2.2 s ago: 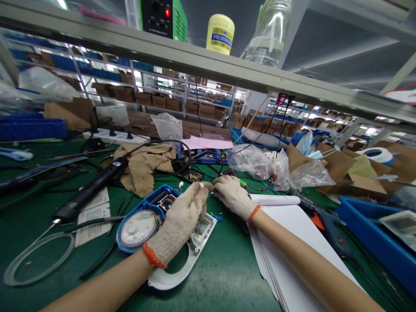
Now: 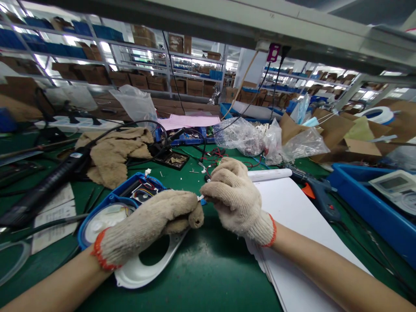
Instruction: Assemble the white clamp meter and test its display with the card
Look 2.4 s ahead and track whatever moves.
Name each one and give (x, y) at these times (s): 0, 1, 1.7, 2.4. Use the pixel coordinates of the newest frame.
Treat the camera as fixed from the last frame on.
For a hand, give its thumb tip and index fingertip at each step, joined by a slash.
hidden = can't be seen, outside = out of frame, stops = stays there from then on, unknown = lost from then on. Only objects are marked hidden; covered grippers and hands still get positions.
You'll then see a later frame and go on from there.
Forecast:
left hand: (198, 200)/(194, 220) (205, 200)/(194, 227) (181, 175)/(182, 168) (154, 288)/(165, 258)
right hand: (212, 193)/(203, 196) (210, 202)/(206, 204) (225, 160)/(222, 146) (222, 183)/(230, 177)

